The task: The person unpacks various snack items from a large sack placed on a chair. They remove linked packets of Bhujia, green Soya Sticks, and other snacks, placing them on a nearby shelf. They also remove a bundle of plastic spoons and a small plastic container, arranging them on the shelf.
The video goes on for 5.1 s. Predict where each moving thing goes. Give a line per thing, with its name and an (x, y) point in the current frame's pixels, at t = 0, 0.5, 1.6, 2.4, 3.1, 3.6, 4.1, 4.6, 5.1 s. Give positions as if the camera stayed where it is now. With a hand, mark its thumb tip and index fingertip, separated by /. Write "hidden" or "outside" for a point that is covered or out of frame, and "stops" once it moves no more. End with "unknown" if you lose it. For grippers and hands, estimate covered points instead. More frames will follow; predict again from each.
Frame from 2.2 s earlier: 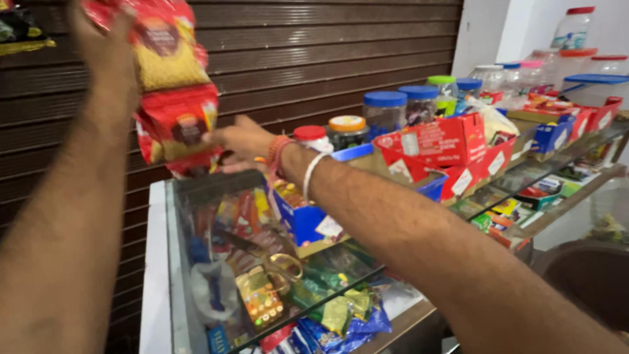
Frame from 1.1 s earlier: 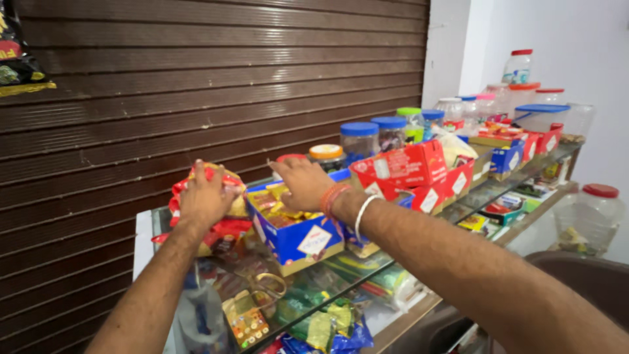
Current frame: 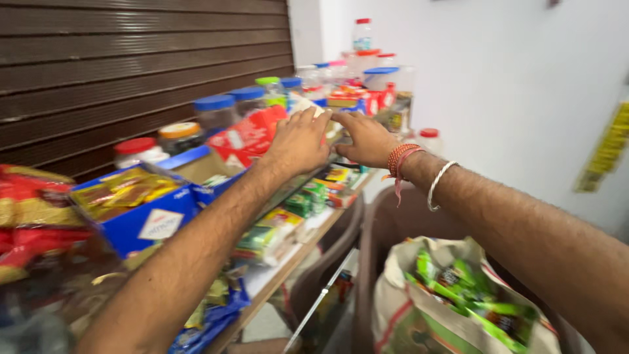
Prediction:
strip of green Soya Sticks packets: (464, 293) (464, 293) (463, 301) (440, 278) (447, 253) (464, 238) (458, 224) (456, 210) (457, 195)
left hand: (325, 149)/(325, 112) (416, 182)/(421, 141) (452, 288)/(454, 252) (421, 308)/(417, 277) (436, 260)/(420, 224) (447, 216)/(445, 206) (438, 183)/(434, 179) (433, 160)/(434, 153) (428, 180)/(434, 180)
right hand: (337, 150)/(332, 116) (427, 183)/(426, 145) (455, 288)/(456, 258) (450, 315)/(451, 308) (454, 234)/(453, 231) (461, 190)/(454, 192) (478, 184)/(466, 192) (467, 200)/(486, 187) (494, 159)/(487, 152)

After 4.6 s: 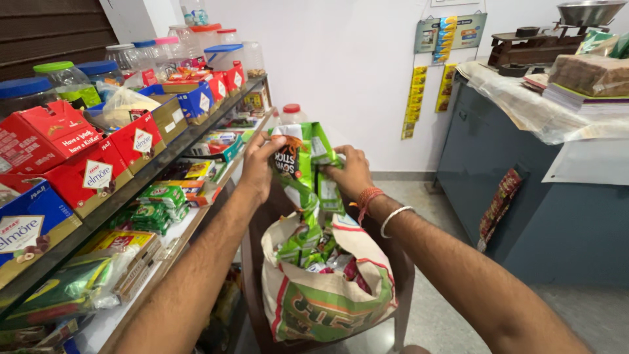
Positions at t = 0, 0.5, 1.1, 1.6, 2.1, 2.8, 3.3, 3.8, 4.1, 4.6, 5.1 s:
strip of green Soya Sticks packets: (307, 182) (305, 169) (299, 151) (283, 160) (289, 145) (301, 127) (276, 112) (268, 119) (269, 108) (287, 130) (278, 130)
left hand: (282, 138)/(283, 131) (284, 158)/(290, 157) (281, 133)/(279, 144) (278, 114)/(284, 123) (296, 141)/(263, 110) (310, 148)/(259, 123) (271, 122)/(236, 82) (268, 116)/(230, 64) (275, 110)/(237, 56) (292, 127)/(260, 69) (266, 114)/(246, 87)
right hand: (324, 168)/(336, 152) (334, 127)/(328, 122) (329, 116)/(332, 106) (304, 138)/(288, 89) (306, 96)/(326, 67) (312, 104)/(321, 117) (304, 141)/(315, 61) (273, 127)/(280, 55) (272, 128)/(296, 60) (304, 92)/(315, 84) (290, 89)/(310, 81)

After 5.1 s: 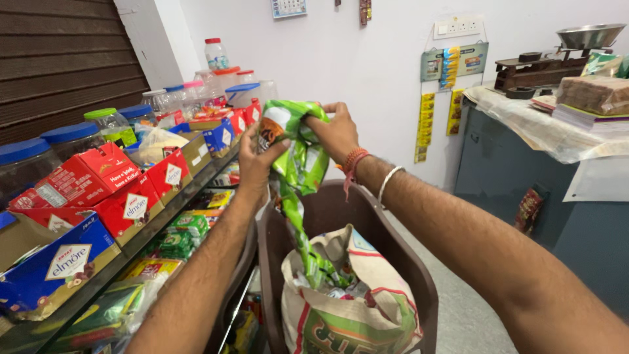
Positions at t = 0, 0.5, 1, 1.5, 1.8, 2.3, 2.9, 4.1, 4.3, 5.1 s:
strip of green Soya Sticks packets: (297, 157) (289, 150) (291, 160) (299, 166) (294, 170) (297, 179) (306, 167) (315, 172) (314, 169) (295, 157)
left hand: (286, 143)/(267, 120) (292, 111)/(281, 108) (289, 119)/(279, 113) (287, 149)/(280, 126) (287, 138)/(273, 119) (282, 124)/(276, 117) (296, 133)/(267, 96) (313, 141)/(312, 131) (299, 131)/(289, 122) (251, 95)/(243, 91)
right hand: (307, 119)/(325, 111) (273, 158)/(322, 99) (304, 133)/(341, 117) (336, 134)/(357, 128) (316, 134)/(336, 127) (287, 165)/(313, 158) (297, 135)/(314, 157) (294, 99)/(297, 116) (296, 107)/(300, 104) (312, 206)/(322, 172)

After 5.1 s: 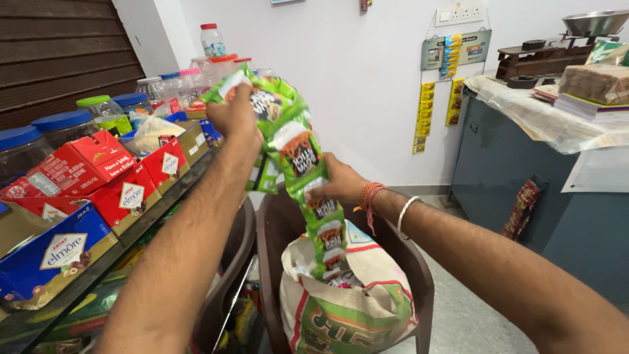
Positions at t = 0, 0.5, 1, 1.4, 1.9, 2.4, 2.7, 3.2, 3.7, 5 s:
strip of green Soya Sticks packets: (293, 148) (287, 120) (282, 115) (290, 149) (299, 160) (284, 133) (236, 109) (57, 100) outside outside
left hand: (248, 84)/(239, 79) (223, 32)/(212, 32) (217, 34)/(209, 35) (272, 82)/(262, 83) (301, 124)/(262, 101) (280, 97)/(244, 82) (229, 66)/(196, 50) (45, 29)/(20, 13) outside (49, 151)/(13, 100)
right hand: (309, 197)/(320, 163) (295, 207)/(336, 172) (315, 194)/(329, 190) (332, 158)/(338, 157) (338, 117)/(334, 108) (314, 75)/(302, 64) (256, 40)/(253, 27) outside unknown

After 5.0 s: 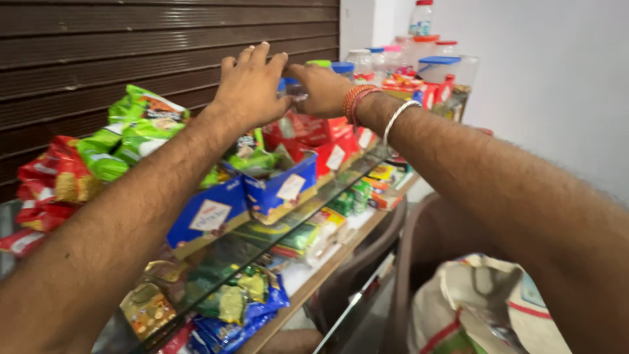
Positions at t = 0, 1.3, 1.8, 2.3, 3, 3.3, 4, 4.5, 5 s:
strip of pink and white snack packets: (505, 339) (505, 339) (505, 339) (498, 342) (487, 344) (491, 346) (486, 340) (519, 324) (545, 307)
left hand: (289, 103)/(283, 57) (502, 221)/(508, 178) (482, 292)/(496, 270) (452, 351)/(471, 304) outside/(443, 340) (442, 351)/(453, 335) (437, 352)/(444, 337) (495, 305)/(481, 287) (507, 249)/(487, 246)
right hand: (295, 105)/(287, 74) (513, 221)/(505, 183) (500, 303)/(496, 273) (483, 349)/(479, 310) outside/(485, 347) outside outside/(477, 344) (515, 324)/(517, 306) (538, 301)/(539, 289)

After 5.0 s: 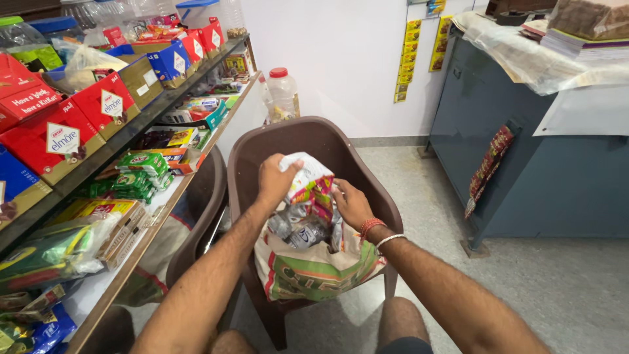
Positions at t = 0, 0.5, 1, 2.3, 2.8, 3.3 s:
strip of pink and white snack packets: (310, 192) (304, 151) (303, 128) (295, 136) (284, 129) (283, 112)
left hand: (300, 162)/(290, 166) (284, 107)/(284, 109) (264, 83)/(264, 78) (262, 150)/(248, 143) (321, 131)/(277, 124) (265, 82)/(253, 84)
right hand: (333, 189)/(334, 181) (308, 190)/(347, 152) (308, 168)/(320, 155) (317, 112)/(331, 104) (272, 102)/(285, 75) (290, 119)/(315, 81)

